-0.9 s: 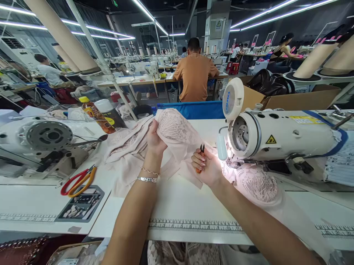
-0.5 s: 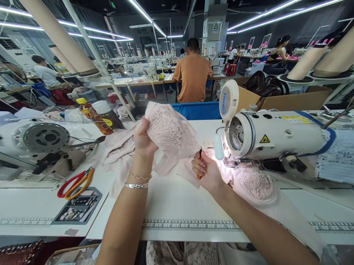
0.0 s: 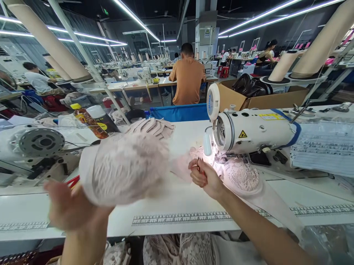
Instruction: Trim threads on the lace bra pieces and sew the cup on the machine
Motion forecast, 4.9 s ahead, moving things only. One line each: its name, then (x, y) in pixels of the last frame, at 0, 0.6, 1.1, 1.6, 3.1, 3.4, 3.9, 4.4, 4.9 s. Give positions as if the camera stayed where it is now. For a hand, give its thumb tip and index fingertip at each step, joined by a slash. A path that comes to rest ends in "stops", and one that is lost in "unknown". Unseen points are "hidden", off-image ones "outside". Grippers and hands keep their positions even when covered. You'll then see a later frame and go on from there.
orange-handled thread snips: (199, 167) (234, 261) outside (260, 244) outside (284, 264) outside outside (282, 257)
pale pink lace bra: (178, 177) (193, 225) outside outside outside (232, 264) outside outside outside
right hand: (195, 156)/(191, 169) (235, 261)/(223, 263) outside (260, 250)/outside outside (260, 242)/(266, 250) outside outside (256, 244)/(273, 260)

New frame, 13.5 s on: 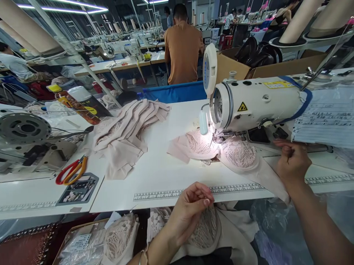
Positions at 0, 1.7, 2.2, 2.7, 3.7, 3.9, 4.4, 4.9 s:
pale pink lace bra: (226, 152) (224, 151) (225, 156) (223, 157) (226, 159) (225, 159) (215, 158) (214, 164)
left hand: (210, 198)/(210, 194) (209, 154)/(211, 154) (203, 149)/(210, 149) (203, 144)/(210, 145) (210, 155)/(214, 156) (209, 154)/(214, 154) (203, 145)/(209, 147) (212, 148)/(216, 147)

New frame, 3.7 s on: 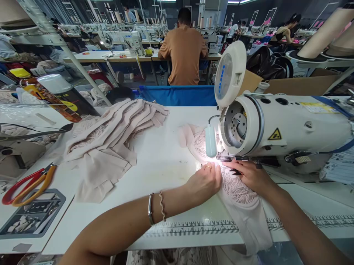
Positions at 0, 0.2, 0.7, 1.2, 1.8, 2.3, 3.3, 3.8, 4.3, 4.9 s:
orange-handled thread snips: (237, 172) (236, 174) (235, 175) (234, 175) (235, 179) (234, 180) (236, 179) (237, 179) (240, 183) (239, 182)
pale pink lace bra: (232, 185) (231, 185) (220, 183) (218, 191) (206, 193) (196, 183) (194, 167) (196, 166) (197, 163) (194, 159)
left hand: (212, 175)/(216, 176) (211, 174)/(216, 173) (205, 162)/(211, 165) (216, 169)/(220, 167) (218, 178)/(221, 176) (211, 168)/(212, 174) (214, 174)/(212, 174) (214, 175)/(226, 174) (215, 173)/(215, 174) (209, 169)/(213, 172)

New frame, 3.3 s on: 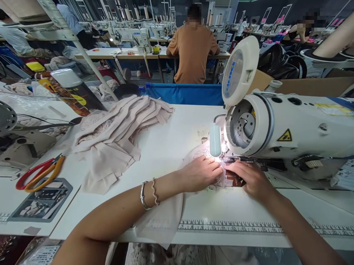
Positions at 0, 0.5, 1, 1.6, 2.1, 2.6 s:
orange-handled thread snips: (240, 180) (240, 181) (244, 185) (242, 184) (241, 183) (244, 186)
pale pink lace bra: (196, 166) (198, 165) (200, 161) (197, 158) stops
left hand: (216, 174)/(215, 174) (216, 175)/(229, 175) (218, 173)/(218, 174) (212, 169)/(216, 172) (213, 167)/(213, 172) (216, 174)/(215, 178)
right hand: (245, 171)/(225, 169) (242, 172)/(226, 169) (234, 174)/(224, 172) (238, 172)/(222, 169) (242, 171)/(223, 169) (233, 175)/(227, 176)

